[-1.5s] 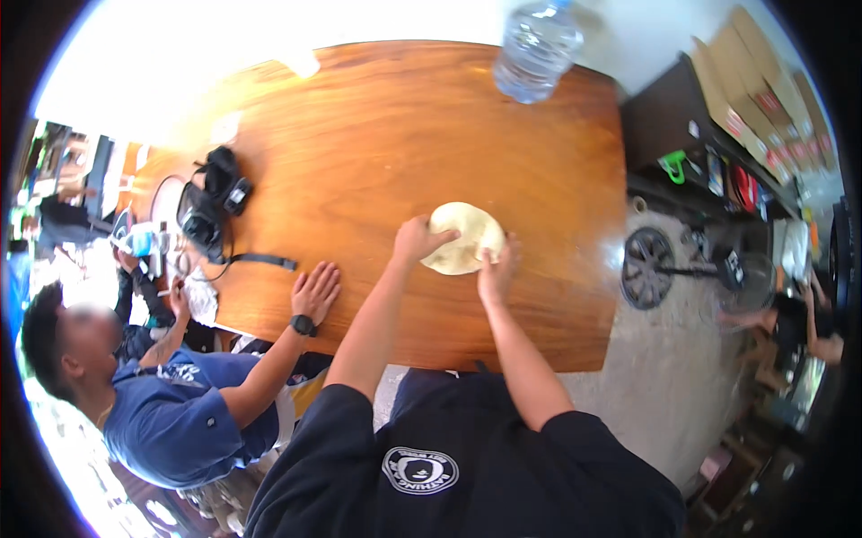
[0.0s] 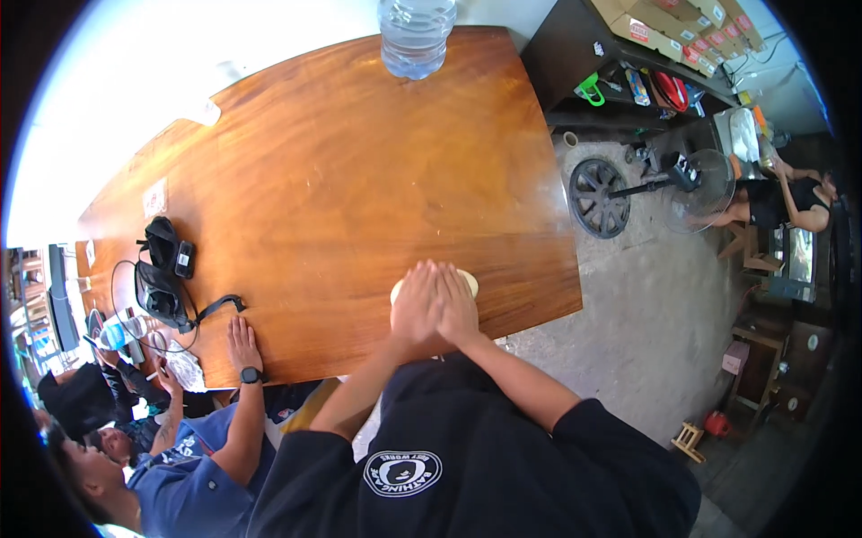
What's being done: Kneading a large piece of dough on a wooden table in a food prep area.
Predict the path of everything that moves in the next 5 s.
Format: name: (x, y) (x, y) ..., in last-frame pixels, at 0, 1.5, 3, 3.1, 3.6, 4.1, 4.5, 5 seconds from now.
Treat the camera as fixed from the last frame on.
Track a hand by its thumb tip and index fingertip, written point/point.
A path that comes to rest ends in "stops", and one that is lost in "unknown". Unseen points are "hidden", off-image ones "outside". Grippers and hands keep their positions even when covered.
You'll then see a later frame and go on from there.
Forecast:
large pale dough: (435, 288) (432, 271) (426, 253) (423, 248) (442, 272) (419, 232) (441, 227) (421, 270)
left hand: (442, 296)/(434, 266) (394, 209)/(399, 213) (375, 253)/(376, 245) (371, 234)/(374, 230) (433, 256)/(426, 231) (406, 201)/(391, 174) (438, 235)/(412, 218) (399, 281)/(383, 276)
right hand: (434, 294)/(439, 266) (434, 212)/(439, 212) (409, 272)/(427, 242) (402, 273)/(416, 239) (428, 260)/(431, 236) (405, 203)/(413, 173) (494, 189)/(485, 181) (415, 280)/(426, 251)

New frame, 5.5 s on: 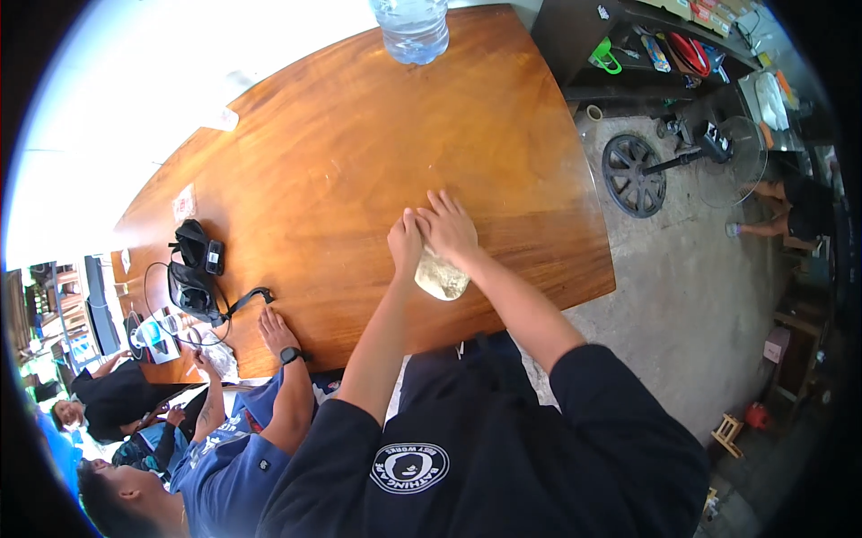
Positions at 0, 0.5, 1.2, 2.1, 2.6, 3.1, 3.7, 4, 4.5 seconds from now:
large pale dough: (442, 269) (457, 255) (469, 213) (464, 256) (462, 212) (458, 250) (431, 260) (446, 260) (442, 236)
left hand: (404, 213)/(412, 224) (455, 232)/(450, 207) (465, 232)/(444, 227) (460, 269)/(457, 242) (449, 201)/(426, 185) (451, 253)/(439, 255) (391, 230)/(389, 230) (438, 204)/(429, 185) (443, 216)/(437, 187)
right hand: (418, 214)/(423, 207) (460, 249)/(461, 228) (482, 181)/(488, 169) (456, 273)/(461, 250) (479, 157)/(470, 149) (468, 213)/(469, 195) (429, 241)/(434, 223) (442, 212)/(448, 191) (438, 221)/(442, 192)

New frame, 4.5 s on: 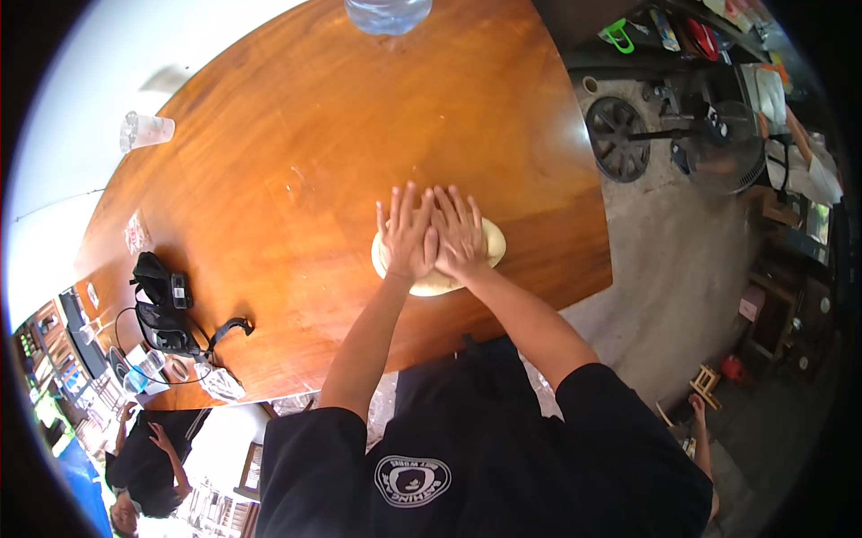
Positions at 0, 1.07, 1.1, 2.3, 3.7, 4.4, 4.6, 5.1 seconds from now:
large pale dough: (438, 253) (424, 266) (424, 266) (438, 254) (426, 245) (423, 276) (421, 270) (448, 304)
left hand: (435, 224)/(424, 190) (375, 203)/(372, 193) (384, 192)/(379, 179) (410, 265)/(404, 252) (413, 184)/(387, 154) (363, 273)/(363, 259) (364, 233)/(369, 231) (447, 311)/(441, 280)
right hand: (428, 227)/(430, 194) (427, 196)/(428, 187) (437, 181)/(438, 169) (462, 211)/(460, 195) (413, 184)/(421, 149) (414, 299)/(414, 270) (407, 218)/(414, 218) (444, 312)/(443, 283)

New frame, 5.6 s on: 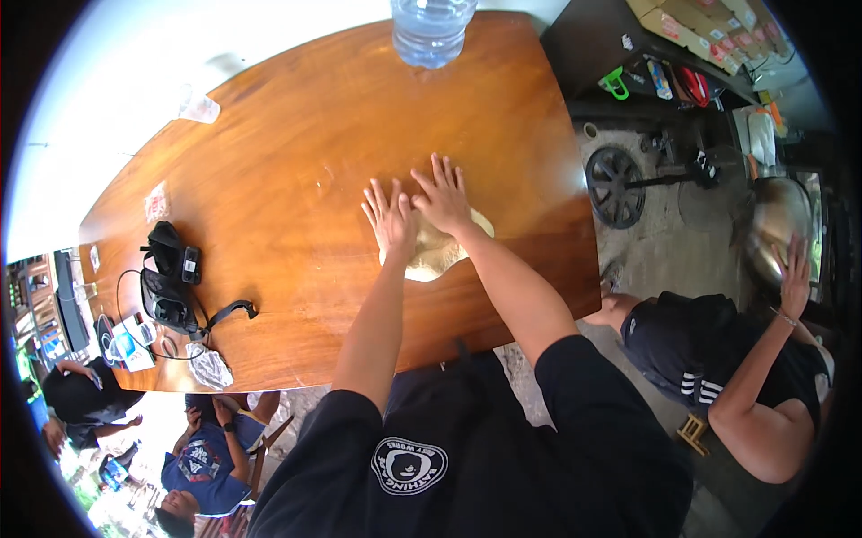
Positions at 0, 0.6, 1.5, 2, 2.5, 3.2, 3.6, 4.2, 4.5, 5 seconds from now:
large pale dough: (434, 246) (436, 262) (431, 276) (421, 248) (419, 256) (424, 284) (421, 254) (423, 230) (429, 239) (422, 276)
left hand: (400, 199)/(390, 182) (390, 274)/(394, 273) (438, 259)/(428, 228) (381, 241)/(377, 234) (388, 297)/(389, 289) (441, 308)/(433, 271) (424, 223)/(412, 192) (414, 229)/(389, 230) (434, 241)/(412, 239) (380, 317)/(380, 315)
right hand: (417, 195)/(420, 168) (413, 287)/(431, 254) (429, 252)/(433, 223) (474, 217)/(470, 203) (404, 294)/(425, 257) (422, 305)/(423, 274) (413, 229)/(415, 197) (484, 236)/(486, 220) (491, 231)/(487, 221) (426, 238)/(441, 223)

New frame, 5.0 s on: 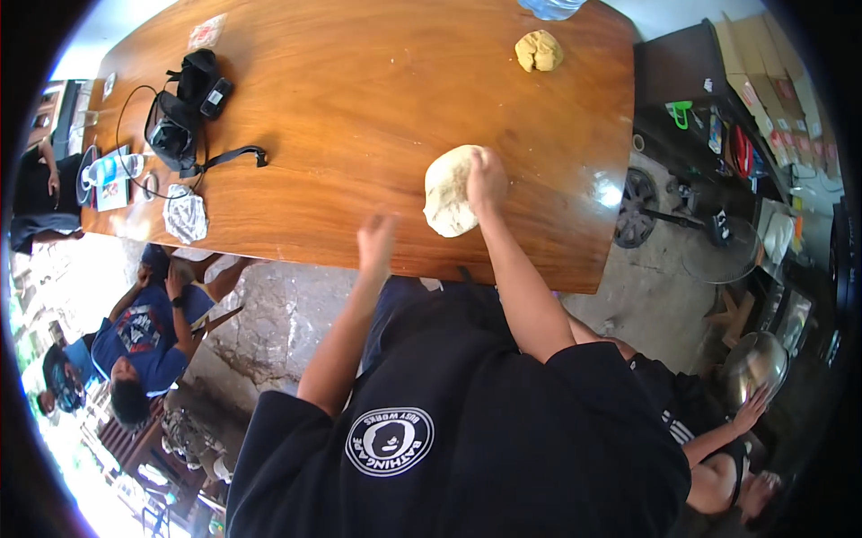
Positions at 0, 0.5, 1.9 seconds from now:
large pale dough: (457, 191) (459, 195) (504, 190)
left hand: (400, 212)/(399, 211) (450, 128)/(444, 124) (540, 167)/(548, 134)
right hand: (480, 156)/(495, 152) (501, 124)/(497, 124) (535, 160)/(558, 146)

